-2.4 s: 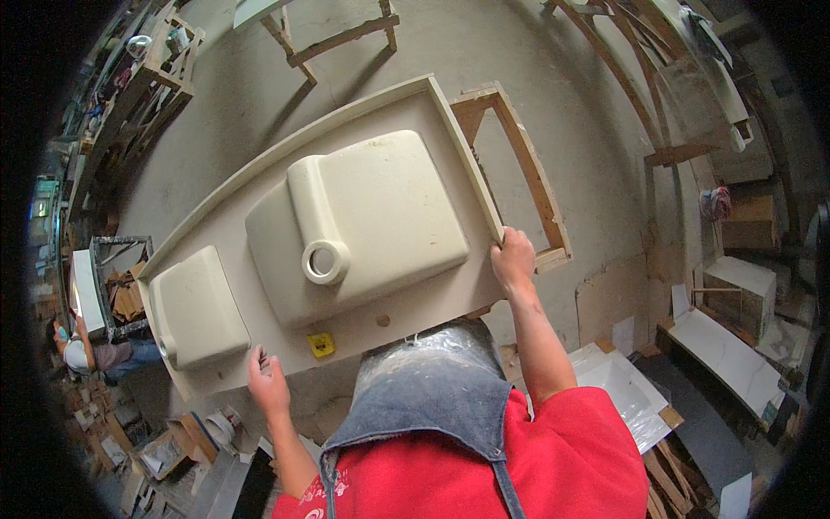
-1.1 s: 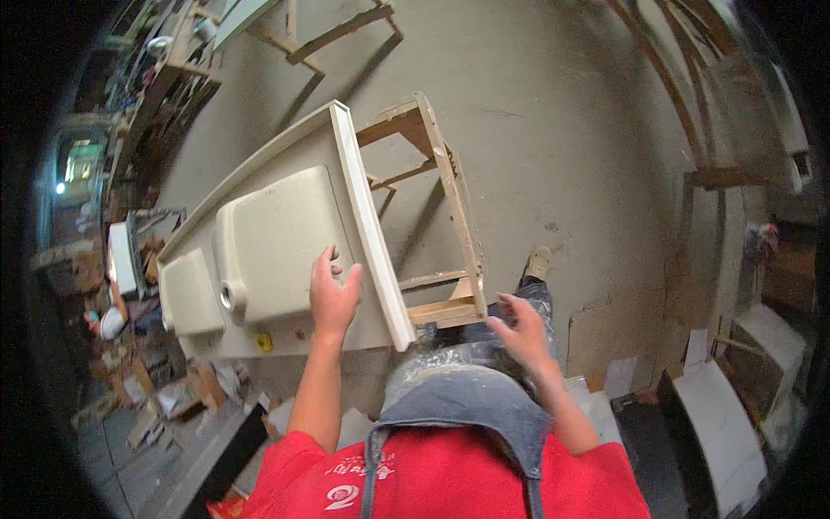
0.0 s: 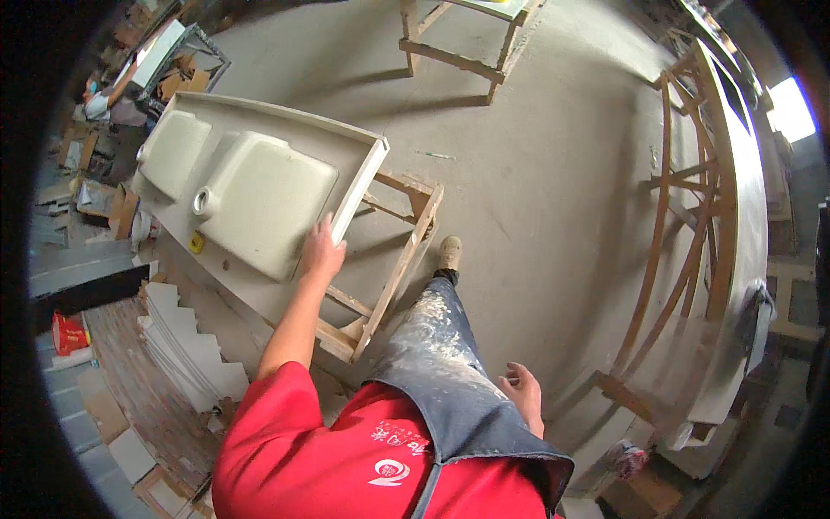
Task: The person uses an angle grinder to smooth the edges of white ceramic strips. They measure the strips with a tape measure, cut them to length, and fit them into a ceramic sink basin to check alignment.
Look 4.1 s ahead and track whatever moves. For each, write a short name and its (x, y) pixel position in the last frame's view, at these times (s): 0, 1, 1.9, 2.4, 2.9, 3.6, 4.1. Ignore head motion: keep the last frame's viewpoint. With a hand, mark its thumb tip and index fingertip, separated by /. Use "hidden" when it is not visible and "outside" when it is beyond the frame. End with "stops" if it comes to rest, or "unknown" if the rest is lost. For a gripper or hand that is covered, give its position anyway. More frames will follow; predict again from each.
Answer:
cream double-sink countertop: (227, 175) (227, 175) (261, 199) (270, 199) (259, 190) (230, 197) (230, 197)
left hand: (343, 244)/(329, 216) (357, 240)/(332, 215) (313, 349)/(306, 345) (315, 352)/(308, 348) (316, 352)/(308, 347) (328, 369)/(304, 376) (393, 314)/(366, 330)
right hand: (502, 379)/(511, 364) (539, 204)/(537, 194) (405, 150)/(397, 147) (403, 150)/(402, 148) (404, 153)/(405, 150) (401, 151)/(400, 138) (413, 135)/(412, 133)

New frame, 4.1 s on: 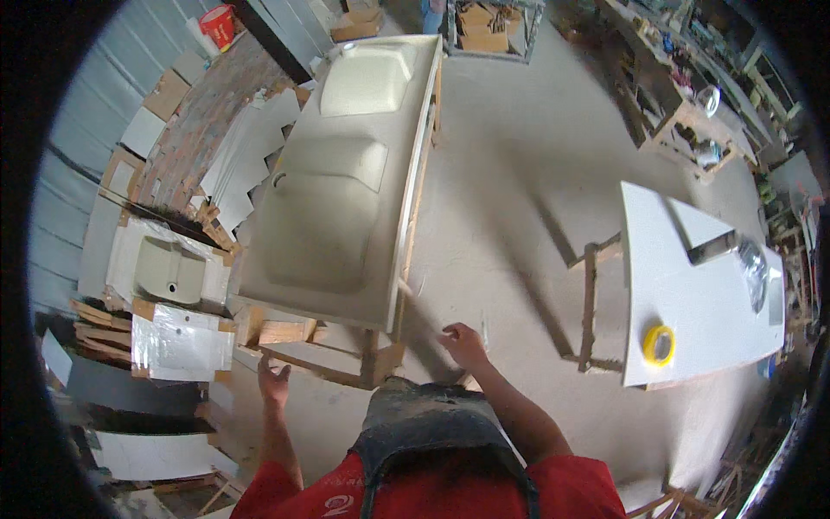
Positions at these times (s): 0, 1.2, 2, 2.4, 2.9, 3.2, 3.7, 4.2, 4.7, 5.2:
yellow tape measure: (281, 164) (281, 164) (281, 164) (281, 164) (281, 164) (281, 164) (312, 112) (347, 64) (448, 29) (455, 9)
left hand: (287, 366)/(268, 348) (441, 113)/(431, 100) (479, 48)/(470, 53) (477, 19)/(469, 24) (450, 52)/(440, 61) (352, 118)/(338, 128) (288, 200)/(279, 213) (352, 74)/(346, 83) (449, 47)/(445, 54) (424, 230)/(426, 225)
right hand: (439, 337)/(448, 330) (521, 136)/(508, 147) (507, 18)/(496, 35) (502, 23)/(497, 31) (468, 27)/(462, 33) (466, 40)/(463, 46) (473, 42)/(475, 49) (427, 40)/(410, 42) (453, 51)/(435, 48) (461, 38)/(458, 39)

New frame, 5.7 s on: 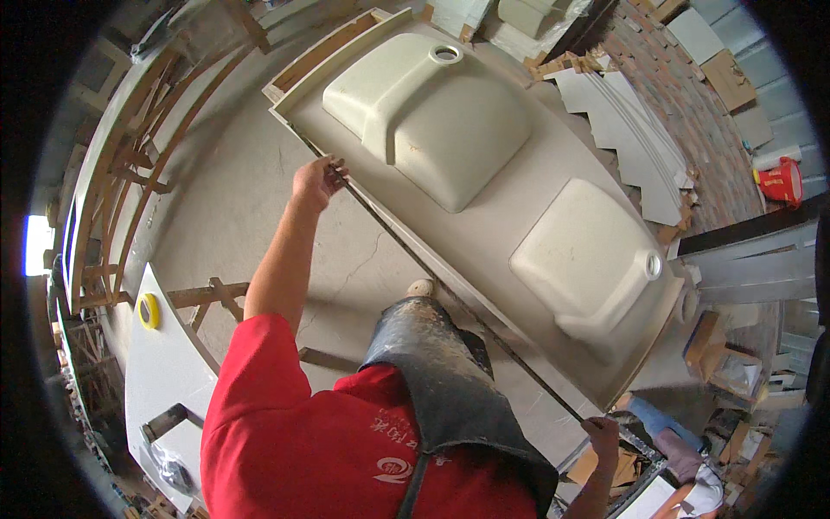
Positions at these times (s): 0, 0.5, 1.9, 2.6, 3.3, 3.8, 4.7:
yellow tape measure: (587, 424) (577, 387) (563, 365) (575, 370) (625, 421) (614, 414) (608, 410)
left hand: (330, 157)/(335, 159) (379, 198)/(377, 186) (462, 269)/(458, 267) (461, 268)/(460, 263) (444, 256)/(446, 248) (440, 249)/(444, 241) (436, 243)/(439, 236)
right hand: (585, 425)/(586, 426) (572, 386)/(574, 390) (557, 366)/(561, 368) (567, 369)/(567, 369) (614, 421)/(614, 421) (609, 413)/(608, 412) (608, 410)/(608, 409)

